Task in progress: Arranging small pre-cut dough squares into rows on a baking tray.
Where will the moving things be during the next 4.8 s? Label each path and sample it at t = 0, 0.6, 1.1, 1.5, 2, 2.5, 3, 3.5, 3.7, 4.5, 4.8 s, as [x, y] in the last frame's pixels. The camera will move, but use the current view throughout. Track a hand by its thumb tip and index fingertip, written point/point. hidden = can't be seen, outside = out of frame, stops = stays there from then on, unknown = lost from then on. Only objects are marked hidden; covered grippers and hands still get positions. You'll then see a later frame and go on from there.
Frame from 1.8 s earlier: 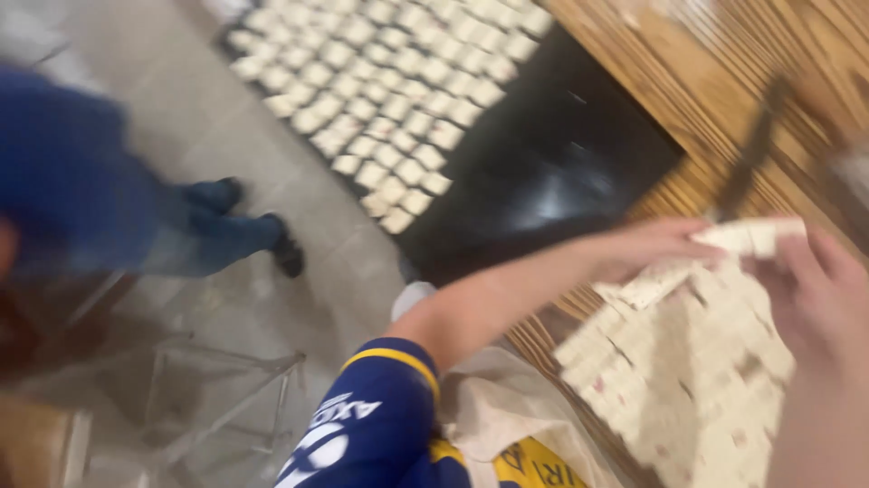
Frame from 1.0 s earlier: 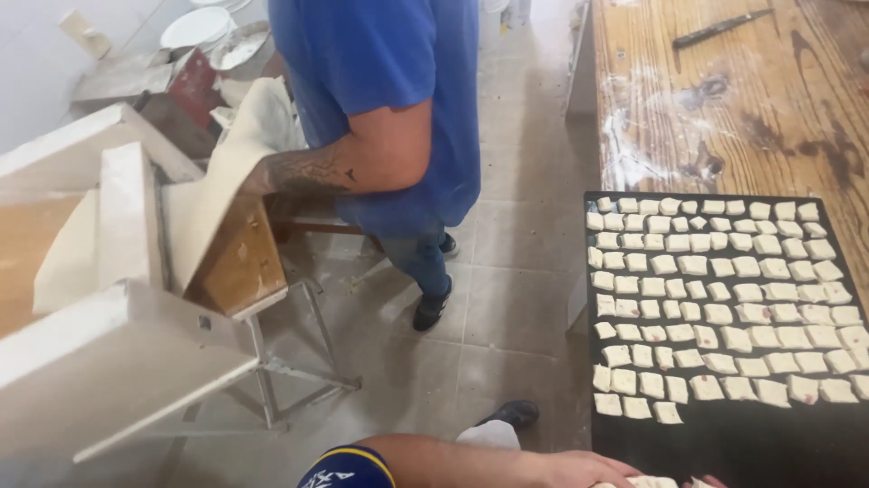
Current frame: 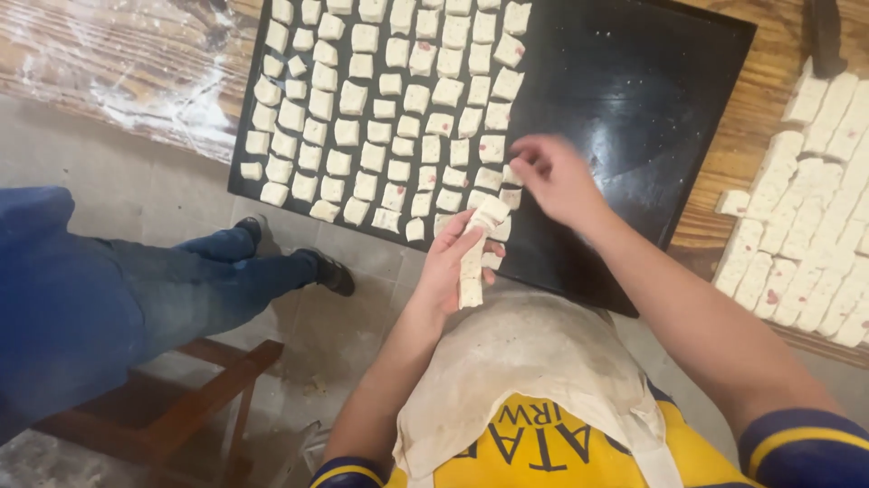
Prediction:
strip of dough squares: [477, 253] [489, 225] [491, 211] [495, 189] [495, 162] hidden hidden hidden hidden hidden hidden
small dough square: [733, 202] [733, 202] [733, 202] [733, 202] [733, 202] [712, 177] [689, 150] [663, 121] [591, 6] outside outside
left hand: [479, 231]/[487, 212] [498, 211]/[499, 195] [498, 199]/[499, 182] [499, 185]/[498, 167] [502, 153]/[491, 150] [512, 114]/[510, 100] [457, 195]/[466, 190] [463, 203]/[474, 199] [453, 215]/[460, 212] [498, 232]/[514, 228] [635, 250]/[646, 247]
right hand: [512, 173]/[512, 161] [508, 161]/[504, 163] [515, 122]/[520, 118] [524, 92]/[532, 80] [536, 66]/[541, 44] [540, 43]/[538, 28] [723, 127]/[727, 96] [662, 124]/[675, 106] [591, 9]/outside [823, 84]/[827, 73] [801, 54]/[821, 49]

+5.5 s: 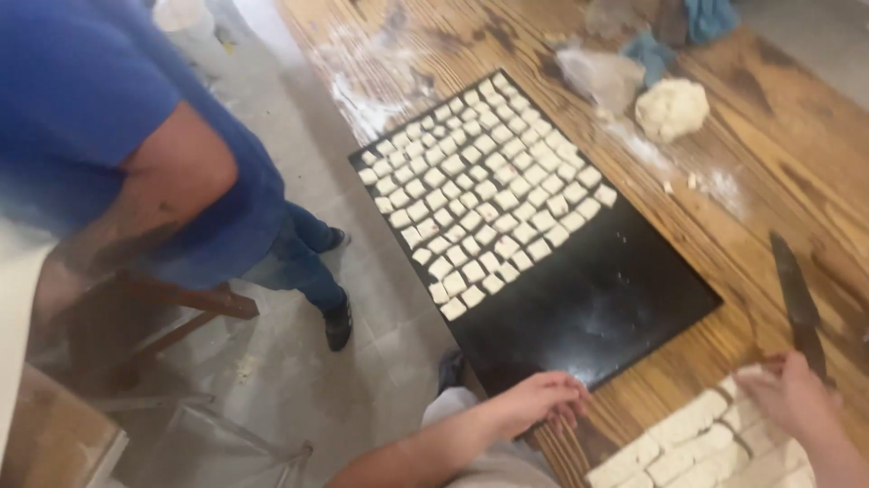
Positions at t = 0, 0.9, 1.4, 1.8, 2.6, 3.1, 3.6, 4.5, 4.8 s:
strip of dough squares: [751, 375] [549, 362] [459, 338] [429, 310] [431, 313] [459, 316] hidden hidden hidden
strip of dough squares: [690, 418] [690, 418] [690, 418] [690, 418] [690, 418] [690, 418] [690, 418] [717, 427] [662, 425]
left hand: [577, 392]/[586, 398] [547, 367]/[556, 357] [458, 336]/[460, 335] [428, 312]/[431, 305] [427, 319]/[437, 305] [460, 318]/[459, 307] [450, 312]/[456, 308] [678, 444]/[693, 421] [662, 439]/[671, 417]
right hand: [734, 372]/[766, 366] [564, 363]/[567, 344] [489, 338]/[485, 332] [481, 343]/[485, 341] [472, 319]/[484, 309] [481, 306]/[492, 302] [527, 298]/[541, 294] [707, 429]/[723, 408] [681, 420]/[667, 406]

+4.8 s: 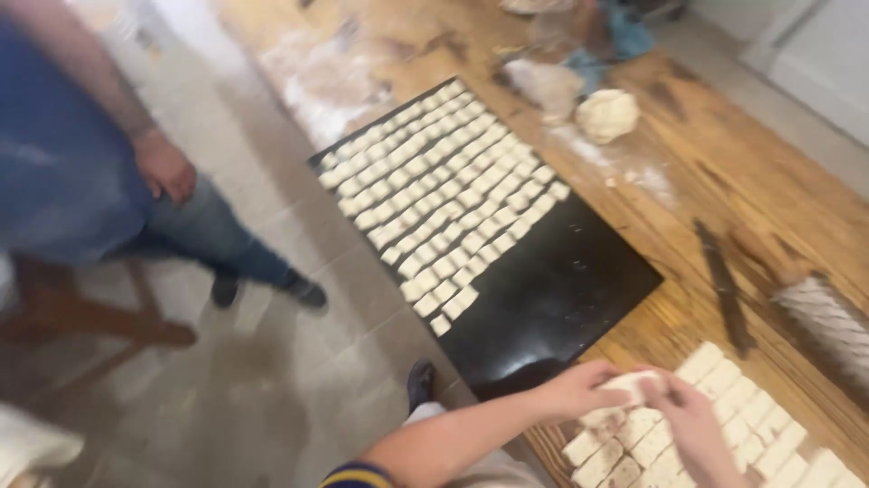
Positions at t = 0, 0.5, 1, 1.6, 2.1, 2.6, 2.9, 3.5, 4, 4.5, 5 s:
strip of dough squares: [627, 390] [446, 343] [421, 288] [456, 293] [478, 273] [501, 248] hidden hidden hidden hidden hidden
strip of dough squares: [584, 446] [584, 446] [584, 446] [584, 446] [584, 446] [584, 446] [584, 446] [579, 435] [585, 422] [502, 334] [470, 273]
left hand: [631, 401]/[635, 382] [457, 339]/[465, 332] [426, 288]/[432, 277] [465, 289]/[468, 283] [476, 272]/[478, 265] [495, 250]/[499, 237] [481, 257]/[492, 246] [561, 408]/[577, 395] [578, 446]/[589, 426] [512, 333]/[515, 331] [480, 267]/[488, 255]
right hand: [644, 383]/[630, 373] [526, 323]/[524, 316] [511, 260]/[518, 251] [494, 263]/[498, 257] [493, 260]/[499, 258] [509, 241]/[514, 237] [537, 229]/[547, 224] [587, 418]/[606, 405] [612, 414]/[621, 405] [539, 319]/[534, 313] [545, 223]/[557, 214]

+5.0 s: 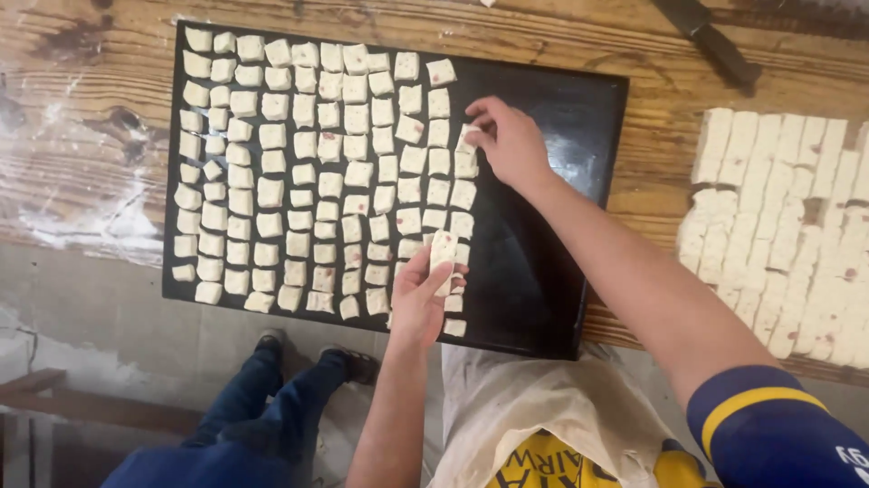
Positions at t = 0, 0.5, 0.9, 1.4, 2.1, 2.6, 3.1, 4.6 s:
strip of dough squares: [443, 262] [440, 196] [418, 180] [417, 204] hidden hidden hidden hidden
strip of dough squares: [711, 145] [711, 145] [711, 145] [711, 145] hidden hidden [734, 167] [448, 324]
left hand: [450, 265]/[445, 240] [449, 206]/[445, 188] [428, 200]/[423, 181] [431, 212]/[420, 203] [410, 272]/[408, 254] [449, 301]/[453, 297] [596, 283]/[593, 270] [453, 336]/[435, 312]
right hand: [465, 139]/[469, 116] [458, 121]/[455, 113] [442, 115]/[445, 107] [471, 82]/[488, 78] [470, 330]/[471, 317] [698, 152]/[708, 125] [728, 180]/[744, 144] [460, 319]/[455, 300]

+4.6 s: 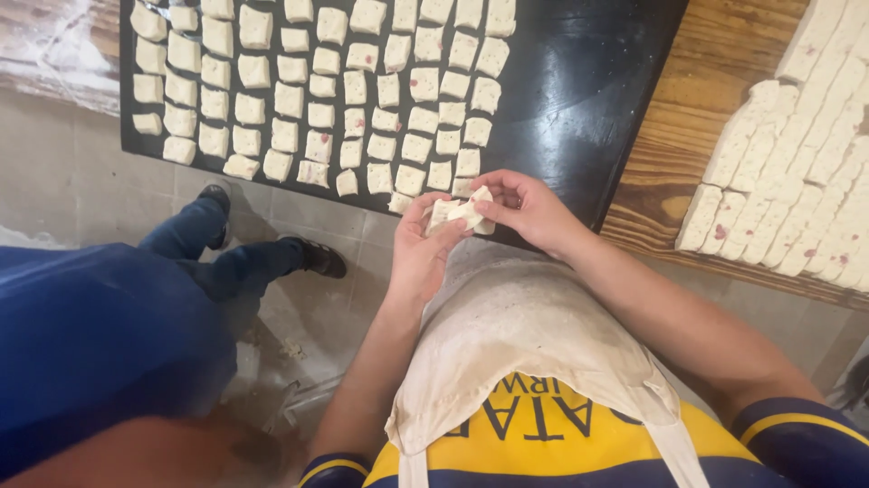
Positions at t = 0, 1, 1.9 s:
strip of dough squares: [459, 213] [464, 200] [478, 193]
left hand: [466, 223]/[447, 197] [463, 207]/[463, 183] [476, 189]/[470, 180]
right hand: [476, 204]/[472, 184] [488, 186]/[484, 168] [499, 139]/[499, 129]

